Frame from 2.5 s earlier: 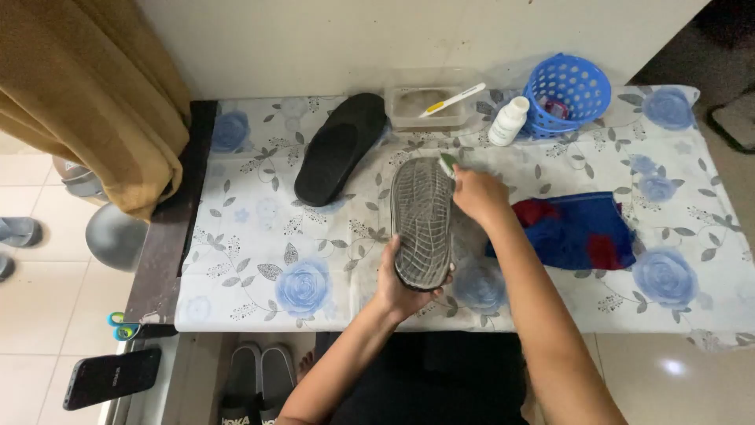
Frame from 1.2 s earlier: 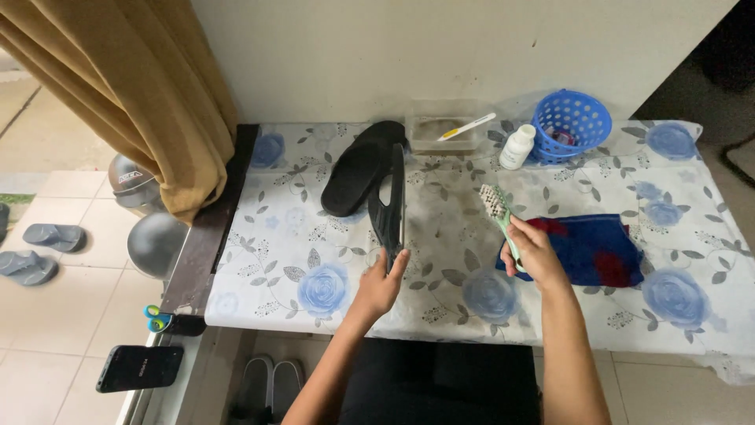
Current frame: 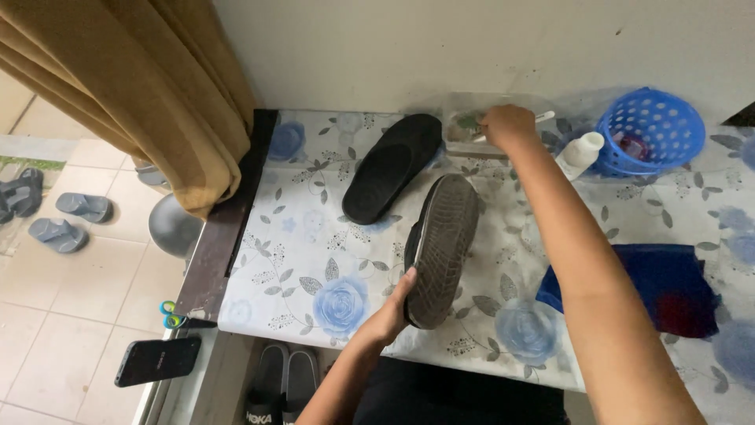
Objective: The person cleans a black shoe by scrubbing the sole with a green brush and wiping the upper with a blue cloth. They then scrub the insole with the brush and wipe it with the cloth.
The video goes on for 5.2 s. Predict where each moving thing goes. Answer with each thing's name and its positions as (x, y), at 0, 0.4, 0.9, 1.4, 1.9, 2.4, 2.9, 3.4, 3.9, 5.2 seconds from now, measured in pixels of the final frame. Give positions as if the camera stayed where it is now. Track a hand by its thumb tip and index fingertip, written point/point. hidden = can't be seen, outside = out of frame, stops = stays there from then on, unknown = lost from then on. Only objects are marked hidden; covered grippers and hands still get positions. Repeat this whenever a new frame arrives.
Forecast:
black flip-flop: (440, 250) (444, 250) (445, 249) (461, 264) (456, 279) (462, 283) (463, 286) (460, 284) (459, 283) (453, 274)
green scrub brush: (478, 123) (482, 126) (503, 139) (471, 284) (491, 242) (468, 268) (450, 278) (512, 215) (520, 218) (518, 154)
left hand: (424, 249)/(437, 267) (412, 250)/(449, 263) (407, 263)/(450, 267) (415, 274)/(464, 282) (410, 292)/(453, 299) (414, 295)/(454, 301) (415, 293)/(453, 304) (414, 297)/(451, 306) (409, 298)/(449, 306) (404, 290)/(447, 293)
right hand: (486, 128)/(487, 133) (489, 130)/(490, 133) (505, 155)/(500, 140) (486, 304)/(467, 286) (500, 259)/(495, 258) (484, 287)/(469, 278) (466, 296)/(445, 282) (518, 230)/(515, 225) (535, 236)/(526, 230) (529, 179)/(517, 156)

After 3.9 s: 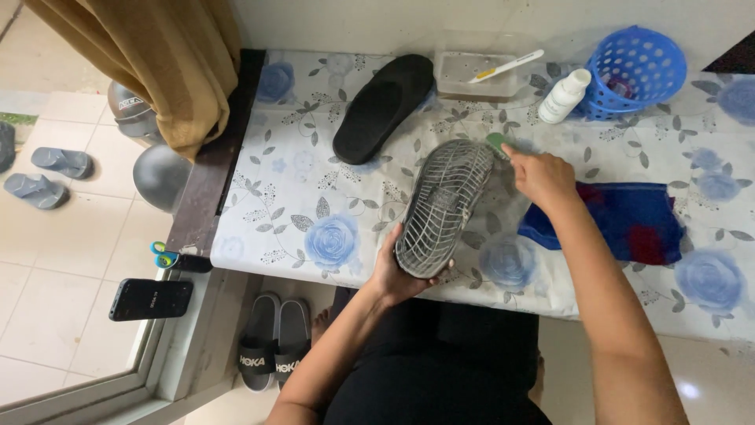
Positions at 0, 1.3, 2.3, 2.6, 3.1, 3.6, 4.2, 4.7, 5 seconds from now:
black flip-flop: (445, 208) (440, 200) (439, 193) (441, 199) (461, 213) (470, 204) (465, 210) stops
green scrub brush: (505, 150) (505, 85) (474, 78) stops
blue cloth with red patch: (586, 220) (586, 220) (586, 220) (586, 220) (597, 215) (589, 237) (534, 317) (542, 295) (546, 285)
left hand: (397, 222)/(434, 231) (392, 216)/(433, 221) (410, 214)/(455, 205) (426, 232)/(451, 222) (458, 260)/(456, 258) (464, 258)/(442, 218) (530, 325)/(524, 300) (497, 301)/(514, 288) (503, 362)/(523, 340)
right hand: (518, 165)/(510, 162) (515, 110)/(504, 88) (553, 232)/(570, 207) (536, 244)/(562, 207) (631, 205)/(633, 242) (649, 241)/(632, 206) (544, 309)/(536, 295) (568, 270)/(572, 248) (567, 287)/(564, 271)

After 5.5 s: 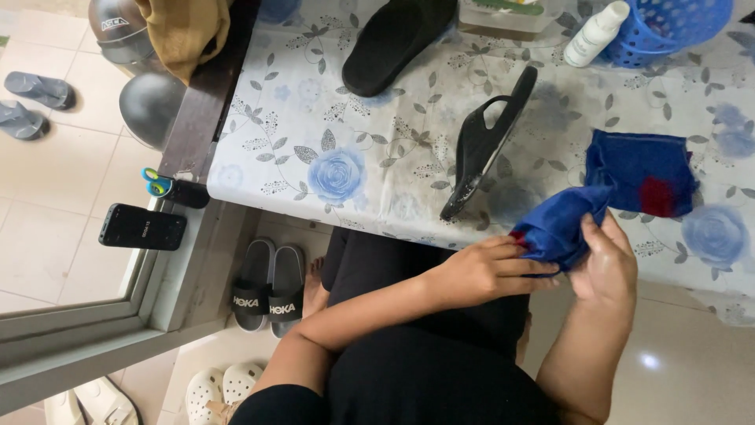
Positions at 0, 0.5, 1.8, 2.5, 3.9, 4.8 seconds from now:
black flip-flop: (488, 143) (488, 143) (522, 170) (526, 167) (526, 167) (522, 174)
blue cloth with red patch: (562, 227) (491, 156) (570, 217) (527, 183) (474, 199) (501, 205)
left hand: (539, 283)/(554, 283) (407, 188)/(408, 155) (505, 155)/(549, 110) (408, 168)/(417, 131) (407, 198)/(416, 166) (508, 158)/(529, 121)
right hand: (589, 217)/(584, 198) (489, 196)/(471, 183) (615, 219)/(623, 206) (501, 198)/(516, 172) (450, 232)/(453, 213) (494, 233)/(477, 215)

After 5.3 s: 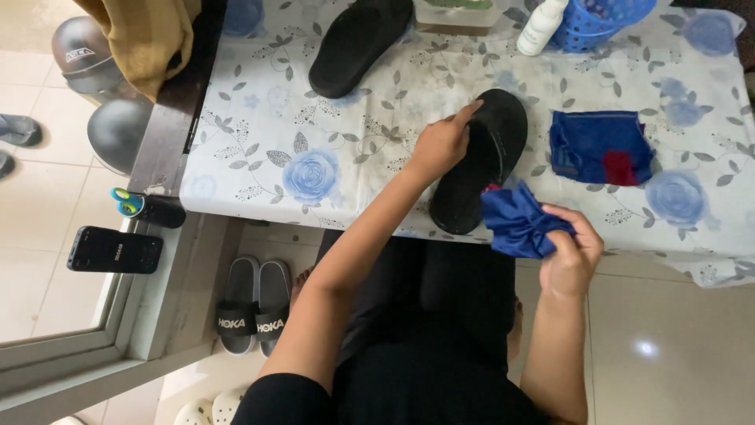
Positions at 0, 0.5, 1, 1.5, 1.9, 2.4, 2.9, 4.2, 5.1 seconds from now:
black flip-flop: (481, 161) (427, 133) (428, 137) (428, 131) (429, 137) (435, 135) (420, 139) stops
blue cloth with red patch: (519, 220) (510, 181) (426, 120) (431, 189) (408, 116) (452, 193) (416, 125) (439, 185) (438, 191)
left hand: (464, 132)/(479, 105) (396, 123)/(415, 91) (419, 119)/(412, 104) (412, 119)/(414, 92) (399, 116)/(350, 70) (407, 124)/(380, 72) (390, 119)/(395, 108) (397, 113)/(404, 101) (396, 115)/(404, 100)
right hand: (548, 235)/(548, 209) (559, 168)/(540, 152) (437, 155)/(416, 127) (450, 196)/(418, 185) (417, 143)/(396, 123) (476, 199)/(452, 192) (436, 166)/(411, 142) (449, 193)/(433, 184) (438, 207)/(431, 197)

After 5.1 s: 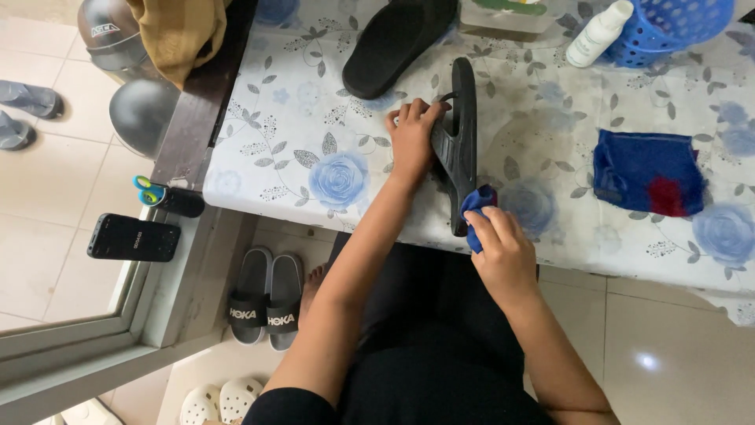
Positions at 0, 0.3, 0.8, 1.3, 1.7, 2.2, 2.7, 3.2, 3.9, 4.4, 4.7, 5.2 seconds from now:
black flip-flop: (459, 146) (462, 146) (459, 145) (460, 146) (461, 146) (458, 147) (459, 146) (459, 145) (458, 145) (457, 144) (461, 141) (452, 131)
blue cloth with red patch: (478, 213) (490, 221) (484, 220) (500, 235) (484, 225) (512, 221) (484, 241) (483, 232) (482, 238) (504, 240) (532, 196) (504, 139)
left hand: (435, 125)/(447, 109) (434, 123)/(442, 113) (435, 120)/(442, 111) (434, 120)/(444, 109) (437, 120)/(446, 108) (433, 119)/(441, 109) (434, 119)/(443, 108) (434, 119)/(444, 108) (433, 120)/(443, 108) (424, 123)/(432, 105) (514, 217)/(466, 154) (436, 182)/(408, 132)
right hand: (475, 228)/(470, 218) (490, 232)/(482, 222) (485, 226)/(474, 215) (497, 229)/(491, 220) (483, 229)/(476, 219) (519, 201)/(510, 199) (488, 242)/(478, 236) (490, 241)/(471, 229) (484, 246)/(472, 234) (513, 238)/(504, 228) (552, 204)/(559, 167) (506, 149)/(522, 119)

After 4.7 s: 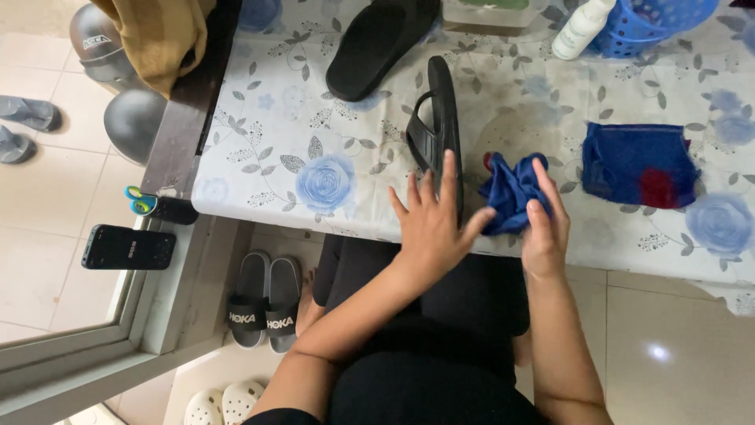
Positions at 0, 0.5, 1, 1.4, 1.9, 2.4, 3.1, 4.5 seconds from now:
black flip-flop: (439, 139) (432, 130) (434, 132) (433, 138) (435, 133) (437, 133) (416, 138) (436, 136)
blue cloth with red patch: (513, 192) (482, 136) (477, 114) (461, 97) (469, 86) (466, 93) (473, 114) (474, 105)
left hand: (495, 214)/(445, 152) (417, 182)/(389, 132) (413, 189)/(394, 137) (454, 164)/(432, 94) (450, 186)/(436, 99) (453, 161)/(434, 96) (400, 125)/(402, 93) (435, 132)/(435, 96)
right hand: (532, 200)/(539, 162) (485, 146)/(498, 115) (483, 109)/(488, 85) (462, 100)/(465, 79) (467, 71)/(467, 58) (470, 88)/(477, 59) (471, 117)/(472, 86) (476, 117)/(479, 92)

